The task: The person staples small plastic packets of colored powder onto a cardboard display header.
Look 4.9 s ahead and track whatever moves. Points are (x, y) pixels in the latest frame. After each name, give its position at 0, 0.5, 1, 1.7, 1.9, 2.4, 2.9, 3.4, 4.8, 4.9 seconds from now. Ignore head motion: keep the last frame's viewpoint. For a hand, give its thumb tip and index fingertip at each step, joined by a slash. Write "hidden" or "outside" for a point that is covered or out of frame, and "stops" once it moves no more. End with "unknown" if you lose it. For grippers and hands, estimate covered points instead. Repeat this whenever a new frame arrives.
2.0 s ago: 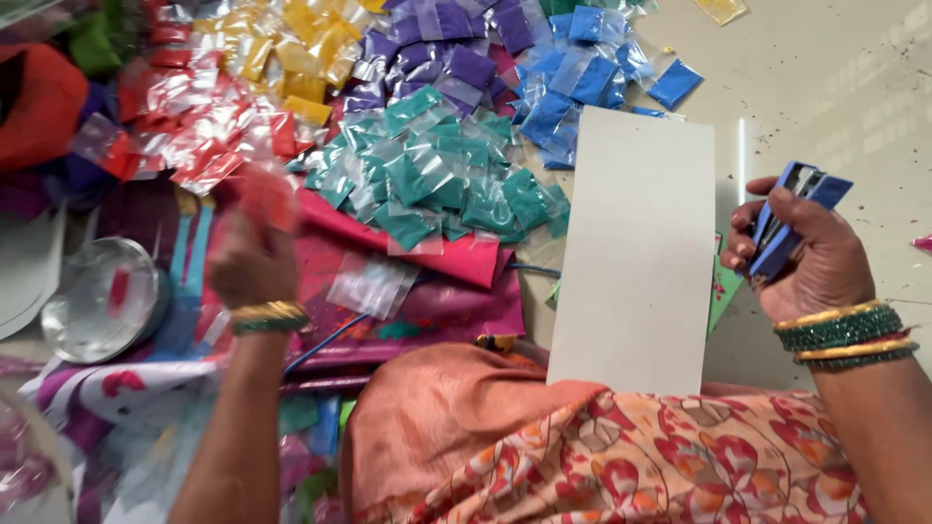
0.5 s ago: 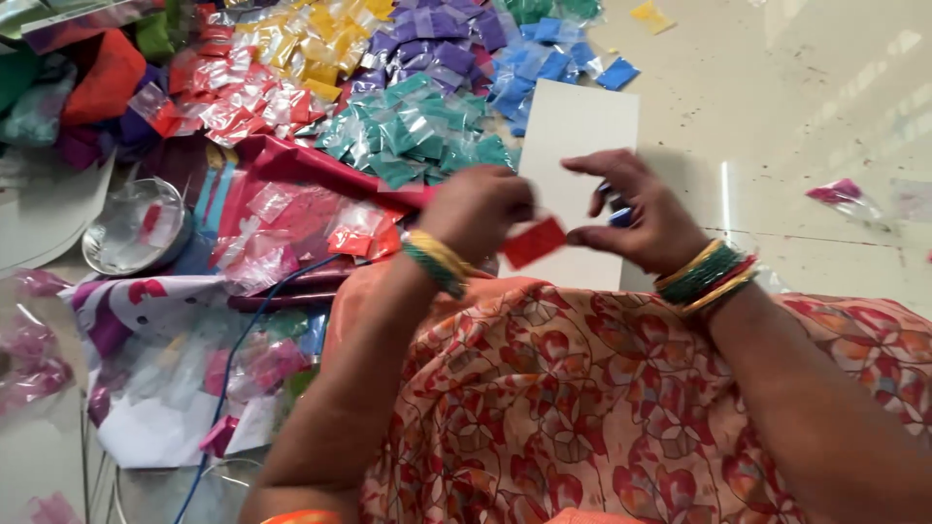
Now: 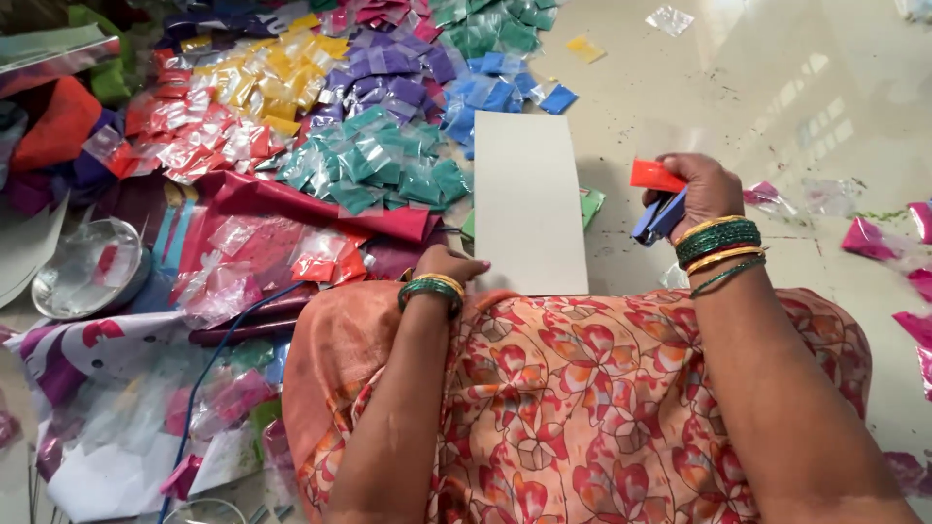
white cardboard sheet: (527, 201) (526, 196) (488, 182) (482, 181) (477, 183) (482, 185) (477, 181) (465, 185) (464, 189) (453, 192)
blue stapler: (660, 217) (598, 269) (577, 276) (559, 214) (593, 277) (565, 266) (582, 262) (598, 262) (603, 248) (616, 228)
red powder packet: (655, 175) (553, 240) (522, 254) (525, 251) (523, 226) (549, 212) (555, 207) (561, 214) (557, 211) (545, 210)
left hand: (489, 262)/(463, 264) (506, 259)/(497, 257) (503, 261)/(496, 261) (498, 249)/(497, 253) (495, 232)/(493, 238) (521, 229)/(518, 234) (517, 214)/(512, 211) (523, 224)/(526, 229) (520, 222)/(522, 230) (509, 224)/(511, 228)
right hand: (670, 160)/(666, 160) (553, 215)/(554, 216) (518, 233)/(525, 230) (527, 219)/(546, 191) (547, 209)/(560, 229) (547, 208)/(541, 214) (551, 205)/(549, 209) (555, 212)/(563, 223) (587, 186)/(580, 206) (627, 174)/(605, 200)

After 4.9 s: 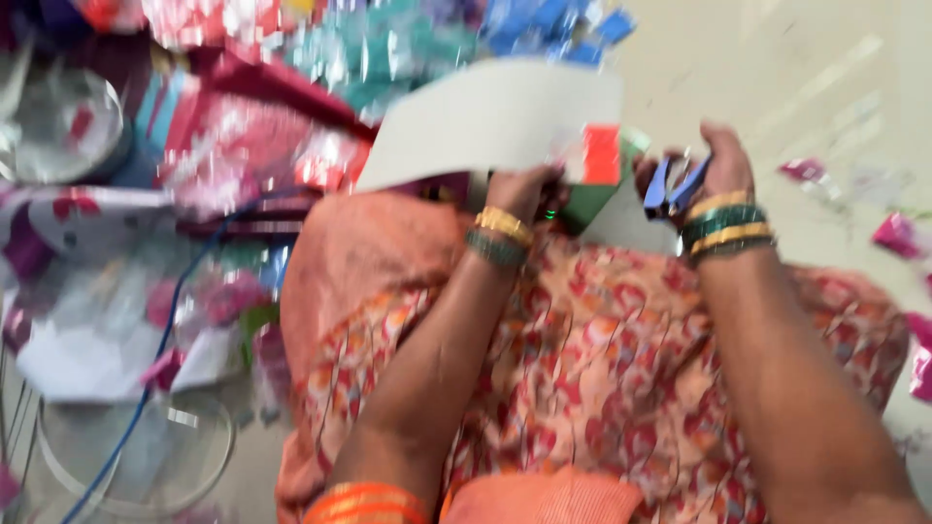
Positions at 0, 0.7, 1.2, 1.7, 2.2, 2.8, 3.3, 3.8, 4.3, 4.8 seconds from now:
white cardboard sheet: (495, 119) (462, 84) (447, 77) (461, 86) (462, 78) (520, 93) (519, 92) (532, 139) (545, 139) (540, 142)
blue stapler: (674, 186) (591, 190) (586, 176) (589, 167) (591, 169) (586, 183) (577, 185) (677, 187) (676, 183) (669, 180)
red powder packet: (600, 154) (583, 103) (593, 94) (617, 120) (621, 124) (614, 134) (607, 136) (616, 194) stops
left hand: (557, 165)/(558, 170) (543, 131)/(551, 146) (550, 127)/(557, 142) (565, 144)/(574, 153) (566, 134)/(568, 146) (575, 138)/(571, 139) (563, 131)/(563, 135) (574, 166)/(575, 168) (591, 180)/(594, 197) (584, 182)/(584, 183)
right hand: (702, 127)/(668, 153) (581, 180)/(573, 162) (576, 160)/(567, 149) (586, 148)/(584, 144) (588, 148)/(587, 142) (582, 165)/(586, 152) (576, 160)/(580, 154) (668, 152)/(672, 159) (656, 159)/(672, 161) (645, 164)/(654, 166)

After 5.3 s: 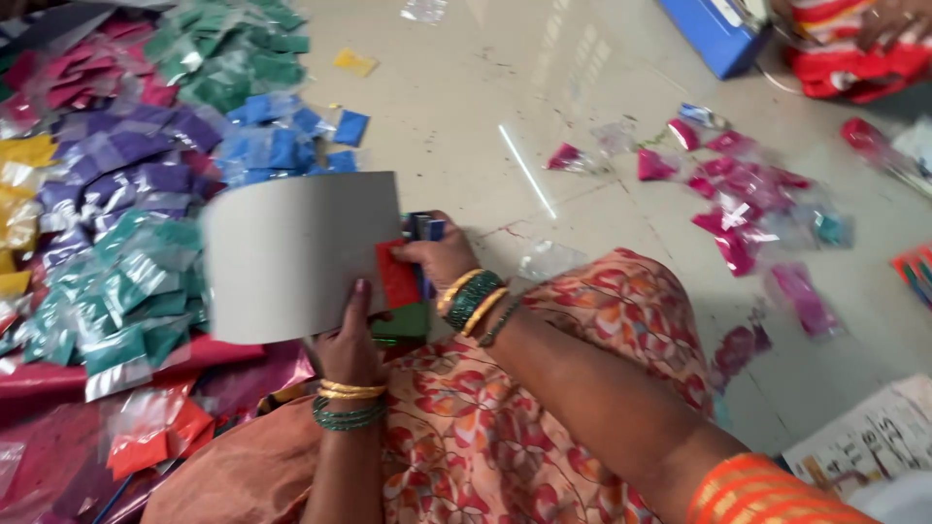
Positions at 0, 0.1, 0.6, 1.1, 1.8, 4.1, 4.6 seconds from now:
white cardboard sheet: (303, 255) (257, 265) (308, 290) (295, 292) (301, 287) (303, 277) (311, 278)
blue stapler: (422, 236) (416, 239) (478, 219) (855, 334) hidden hidden (690, 283)
red powder packet: (396, 272) (388, 274) (389, 299) (377, 303) (370, 310) (392, 294) (398, 296)
printed card filled with colored packets: hidden hidden outside outside outside (845, 156) (668, 233)
left hand: (355, 285)/(352, 277) (355, 286)/(349, 277) (358, 303)/(355, 300) (347, 308)/(347, 309) (344, 313)/(340, 310) (360, 295)/(358, 294) (366, 297)/(365, 293)
right hand: (399, 245)/(408, 223) (396, 249)/(400, 225) (463, 188)/(492, 171) (889, 287)/(891, 295) outside outside (667, 273)/(676, 266)

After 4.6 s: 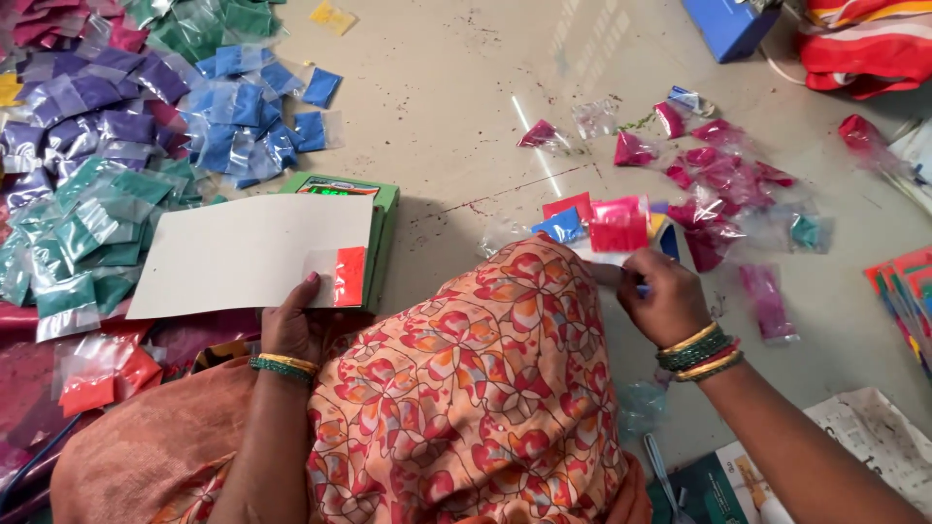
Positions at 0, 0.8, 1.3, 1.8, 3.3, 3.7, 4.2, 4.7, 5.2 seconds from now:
white cardboard sheet: (256, 253) (256, 252) (248, 251) (253, 248) (291, 250) (328, 218) (315, 237) (273, 239) (264, 238)
blue stapler: (644, 285) (818, 243) (710, 339) hidden (309, 221) (285, 186) (254, 139) (364, 235) (390, 228)
red powder packet: (348, 277) (352, 272) (339, 272) (343, 269) (410, 263) (412, 257) (415, 249) (404, 239) (391, 228)
teal powder packet: hidden hidden hidden hidden hidden hidden (192, 163) (359, 258) (363, 241)
printed card filled with colored packets: (619, 233) (684, 167) (613, 271) (633, 178) stops
left hand: (312, 276)/(316, 271) (317, 273)/(320, 270) (303, 275)/(304, 266) (308, 271)/(307, 259) (376, 261)/(397, 267) (374, 250)/(390, 252) (384, 253)/(405, 262) (339, 245)/(379, 253) (327, 240)/(364, 245)
right hand: (622, 273)/(632, 267) (839, 181)/(824, 183) (697, 364)/(692, 351) (699, 335)/(703, 328) (253, 205)/(264, 205) (114, 230)/(167, 206) (198, 134)/(218, 130) (335, 250)/(362, 239) (371, 265)/(348, 205)

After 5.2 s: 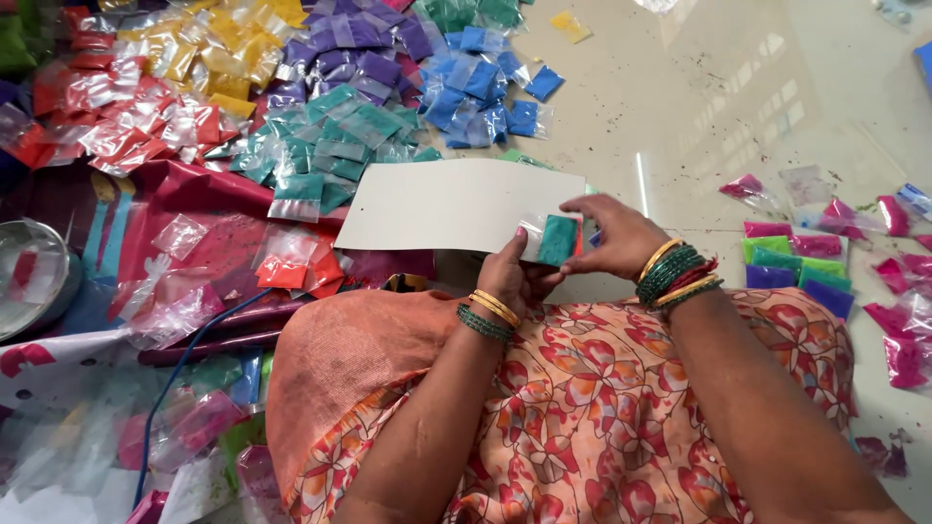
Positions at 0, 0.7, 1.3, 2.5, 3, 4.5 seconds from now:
white cardboard sheet: (463, 208) (465, 207) (463, 202) (465, 202) (468, 203) (416, 175)
blue stapler: (596, 237) (588, 242) (583, 244) (579, 244) (578, 246) (561, 257)
red powder packet: (578, 237) hidden hidden hidden hidden (566, 178)
teal powder packet: (555, 240) (552, 239) (555, 240) (552, 240) (554, 243) (540, 184)
left hand: (518, 229)/(543, 244) (515, 229)/(538, 244) (507, 217)/(538, 250) (503, 213)/(527, 243) (516, 225)/(525, 231) (510, 206)/(523, 218)
right hand: (566, 263)/(562, 205) (565, 268)/(559, 217) (561, 268)/(551, 218) (556, 267)/(542, 219) (560, 265)/(544, 221) (557, 246)/(547, 241)

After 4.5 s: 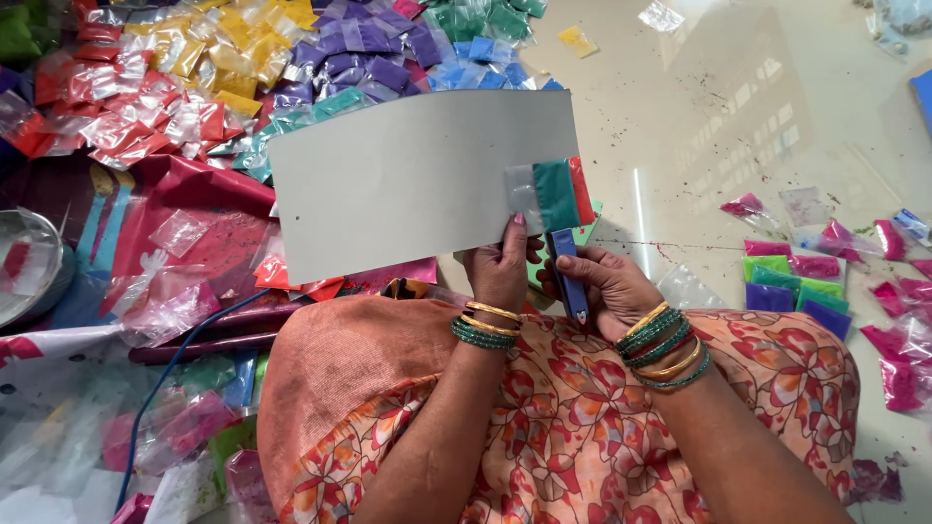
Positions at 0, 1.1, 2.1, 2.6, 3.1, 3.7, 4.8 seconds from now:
white cardboard sheet: (422, 178) (433, 172) (477, 166) (489, 182) (430, 184) (483, 219) (486, 232)
blue stapler: (569, 272) (561, 256) (550, 260) (517, 245) (586, 259) (619, 274) (596, 137)
red powder packet: (580, 191) (611, 218) (591, 222) (574, 210) (545, 191) (594, 257) (594, 286)
teal powder packet: (552, 195) (583, 216) (560, 219) (546, 207) (518, 196) (566, 252) (571, 279)
left hand: (519, 216)/(531, 229) (535, 231)/(542, 226) (518, 227)/(522, 221) (502, 213)/(501, 201) (471, 210)/(485, 208) (523, 243)/(517, 233) (532, 266)/(532, 273)
right hand: (566, 261)/(555, 254) (559, 234)/(553, 238) (546, 243)/(556, 220) (517, 235)/(518, 242) (576, 227)/(573, 229) (601, 246)/(601, 245) (569, 131)/(584, 116)

